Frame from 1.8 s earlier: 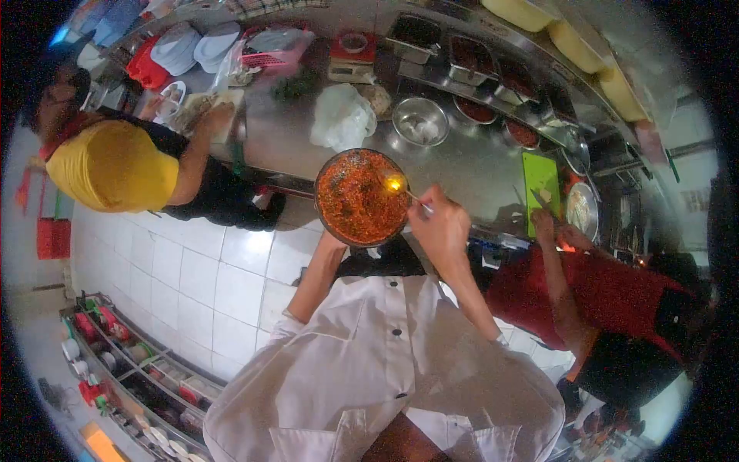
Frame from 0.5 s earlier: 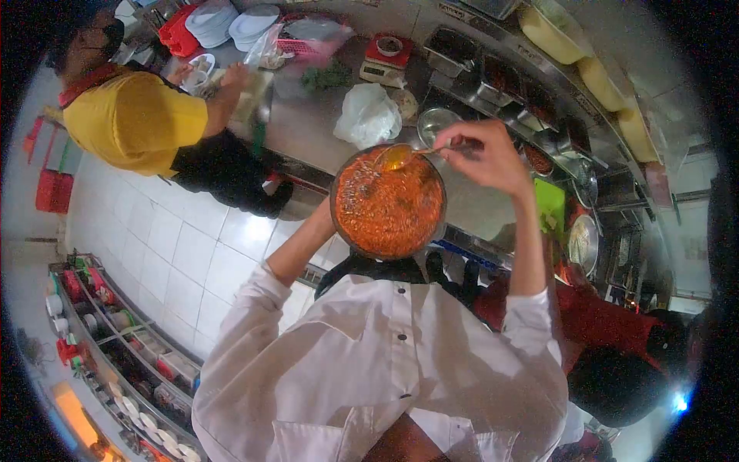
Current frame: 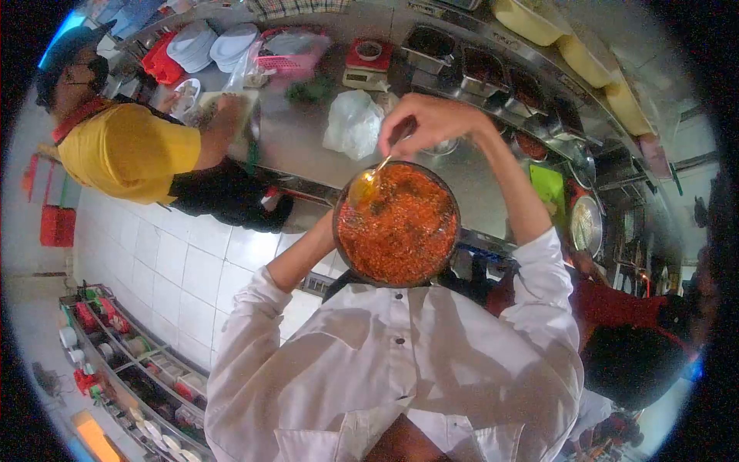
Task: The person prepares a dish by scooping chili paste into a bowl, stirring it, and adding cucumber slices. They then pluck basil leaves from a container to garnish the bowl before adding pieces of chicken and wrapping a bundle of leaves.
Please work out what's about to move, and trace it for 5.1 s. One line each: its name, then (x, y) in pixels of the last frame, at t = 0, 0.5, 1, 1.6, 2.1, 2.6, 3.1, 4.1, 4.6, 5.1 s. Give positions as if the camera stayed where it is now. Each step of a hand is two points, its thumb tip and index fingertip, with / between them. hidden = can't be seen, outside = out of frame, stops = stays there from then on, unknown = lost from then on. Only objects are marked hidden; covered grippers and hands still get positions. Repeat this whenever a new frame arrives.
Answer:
dark bowl of red chili paste: (396, 223) (368, 176) (410, 169) (429, 183) (447, 181) (432, 187) (442, 190) stops
gold spoon: (380, 167) (422, 189) (450, 159) hidden hidden hidden hidden hidden hidden hidden
white cabbage piece: hidden hidden hidden hidden hidden (594, 29) (503, 88) (434, 154) (458, 154) (458, 154)
left hand: (382, 173)/(407, 162) (340, 159)/(354, 146) (382, 149)/(400, 143) (399, 159)/(418, 162) (422, 164)/(431, 170) (398, 164)/(405, 166) (457, 133)/(456, 110) (413, 171)/(403, 174) (408, 172)/(403, 164) (417, 176)/(415, 166)
right hand: (400, 158)/(394, 156) (436, 199)/(435, 194) (470, 170)/(472, 165) (546, 104)/(549, 93) (579, 59)/(581, 43) (598, 29)/(599, 30) (483, 105)/(478, 102) (440, 161)/(444, 158) (460, 187)/(464, 180) (556, 6)/outside

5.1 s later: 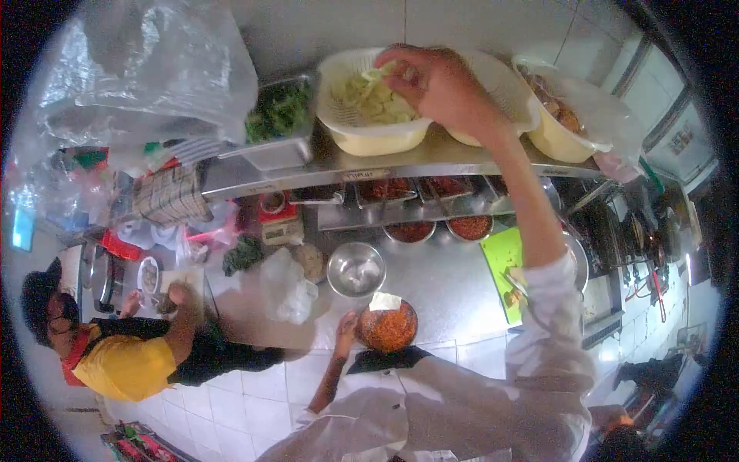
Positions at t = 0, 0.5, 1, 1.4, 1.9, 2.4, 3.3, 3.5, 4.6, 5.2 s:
cucumber slice: hidden hidden hidden (331, 69) (359, 87) (326, 233) (316, 354) (318, 344) (318, 286) (314, 290)
left hand: (357, 321)/(354, 309) (347, 319)/(350, 312) (346, 320)/(350, 312) (346, 321)/(350, 313) (346, 319)/(350, 314) (350, 329)/(352, 319) (307, 349)/(313, 353) (310, 337)/(315, 342) (305, 289)/(311, 294) (303, 291)/(308, 295)
right hand: (394, 90)/(381, 73) (361, 75)/(350, 68) (345, 89)/(350, 76) (336, 76)/(349, 67) (372, 96)/(370, 81) (350, 227)/(354, 185) (334, 353)/(332, 302) (344, 340)/(341, 291) (380, 115)/(363, 108) (388, 109)/(368, 99)

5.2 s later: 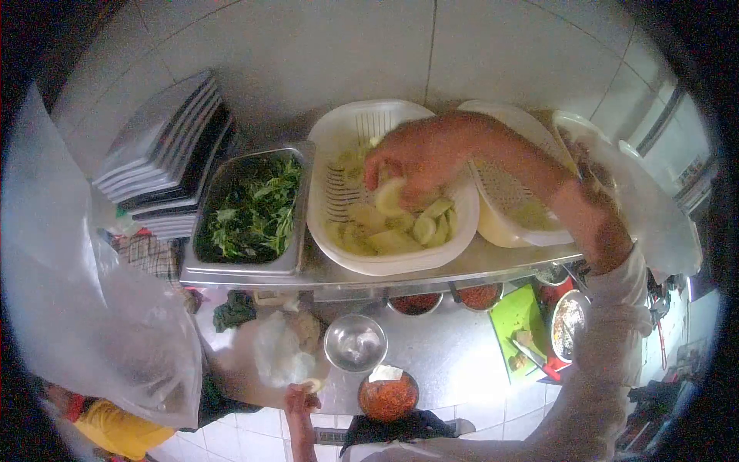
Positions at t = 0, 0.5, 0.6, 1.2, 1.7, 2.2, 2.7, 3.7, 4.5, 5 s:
cucumber slice: (312, 386) (309, 393) (307, 394) (416, 299) (402, 443) outside (385, 393) (379, 430) hidden hidden
cucumber slice: (391, 196) (389, 212) (397, 203) (519, 252) (426, 432) (409, 456) (400, 385) (392, 423) hidden hidden
square steel container of basil: (252, 211) (252, 211) (252, 211) (252, 211) (252, 211) hidden hidden (255, 214) (373, 423) (358, 433)
left hand: (300, 385)/(305, 386) (295, 392)/(298, 392) (293, 393)/(296, 393) (358, 206)/(334, 191) (414, 434)/(412, 417) (375, 460)/(374, 455) (381, 382)/(382, 378) (329, 394)/(324, 379) outside/(316, 439) outside/(300, 451)
right hand: (405, 204)/(378, 183) (407, 229)/(374, 206) (407, 223)/(376, 199) (499, 249)/(498, 185) (428, 432)/(430, 412) (400, 452)/(395, 445) (398, 380)/(396, 369) (267, 277)/(257, 260) (356, 446)/(350, 437) (343, 456)/(340, 450)

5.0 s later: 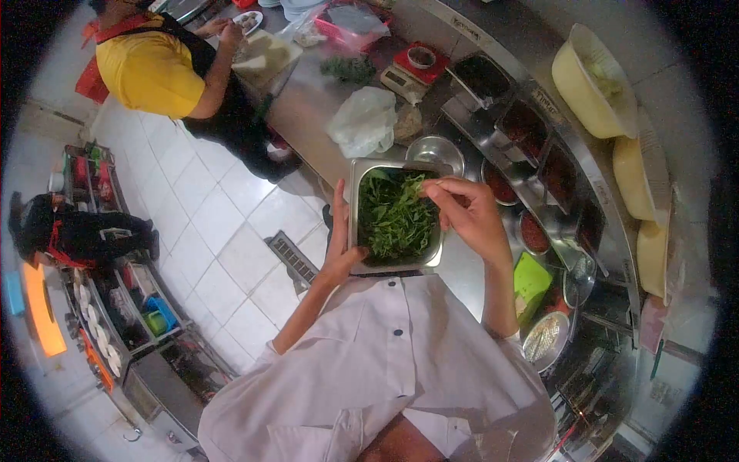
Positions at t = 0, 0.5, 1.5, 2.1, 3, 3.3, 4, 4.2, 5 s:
square steel container of basil: (397, 216) (403, 221) (411, 224) (412, 228) (416, 231) (415, 228) (413, 230) stops
left hand: (366, 251)/(341, 179) (368, 260)/(346, 183) (374, 262)/(358, 187) (376, 266)/(356, 190) (379, 264)/(359, 189) (377, 265)/(362, 192) (376, 266)/(358, 188) (376, 267)/(357, 189) (378, 274)/(366, 190)
right hand: (431, 187)/(424, 184) (432, 215)/(431, 202) (446, 190)/(433, 185) (436, 214)/(444, 203) (448, 221)/(446, 214) (446, 212)/(437, 201) (442, 220)/(445, 213) (458, 220)/(458, 212) (419, 211)/(419, 211)

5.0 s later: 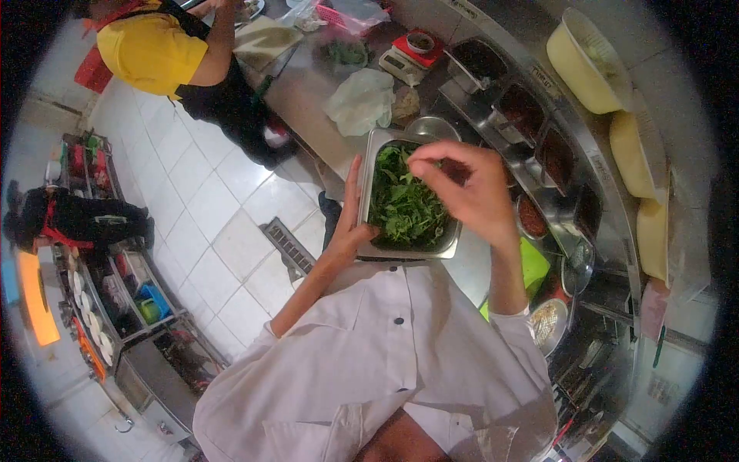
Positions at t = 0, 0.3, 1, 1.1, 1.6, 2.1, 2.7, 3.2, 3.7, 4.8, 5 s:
square steel container of basil: (410, 194) (411, 194) (358, 197) (340, 198) (326, 200) (333, 200) (338, 198) stops
green basil sprig: hidden (424, 165) (501, 164) (470, 178) (427, 182) stops
left hand: (374, 236)/(363, 153) (373, 232)/(358, 152) (319, 232)/(312, 200) (304, 230)/(304, 212) (294, 231)/(296, 224) (296, 232)/(296, 218) (302, 228)/(299, 211) (308, 223)/(299, 199) (301, 230)/(297, 210) (314, 226)/(303, 194) (314, 227)/(303, 195)
right hand: (417, 163)/(417, 165) (456, 164)/(448, 158) (489, 169)/(487, 157) (463, 176)/(460, 169) (429, 181)/(431, 175) (428, 187)/(433, 180) (420, 185)/(429, 179) (430, 180)/(436, 180) (431, 182)/(433, 179) (430, 182)/(436, 186) (429, 185)/(435, 187)

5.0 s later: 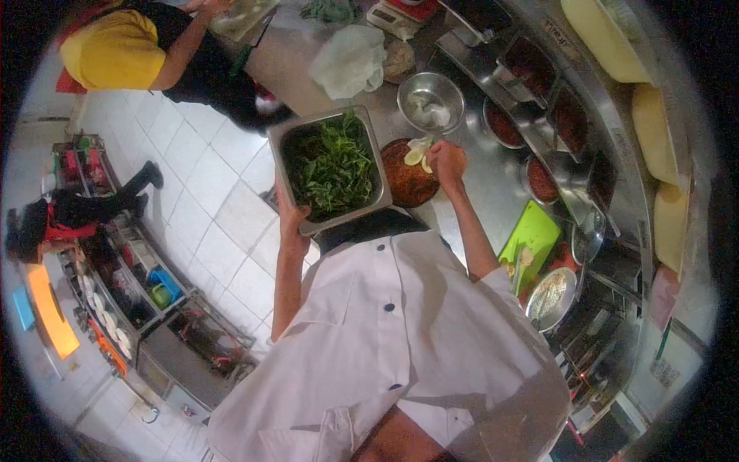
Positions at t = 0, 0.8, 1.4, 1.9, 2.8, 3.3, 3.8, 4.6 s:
square steel container of basil: (330, 169) (335, 168) (339, 168) (339, 168) (342, 168) stops
left hand: (302, 207)/(288, 172) (305, 202)/(295, 170) (312, 204)/(297, 164) (312, 203)/(293, 161) (314, 204)/(296, 161) stops
right hand: (429, 146)/(436, 149) (435, 160)/(432, 145) (416, 150)/(423, 141) (415, 163)/(423, 148) (436, 168)/(438, 151) (425, 144)/(432, 136) (427, 149)/(426, 141) (426, 150)/(427, 148)

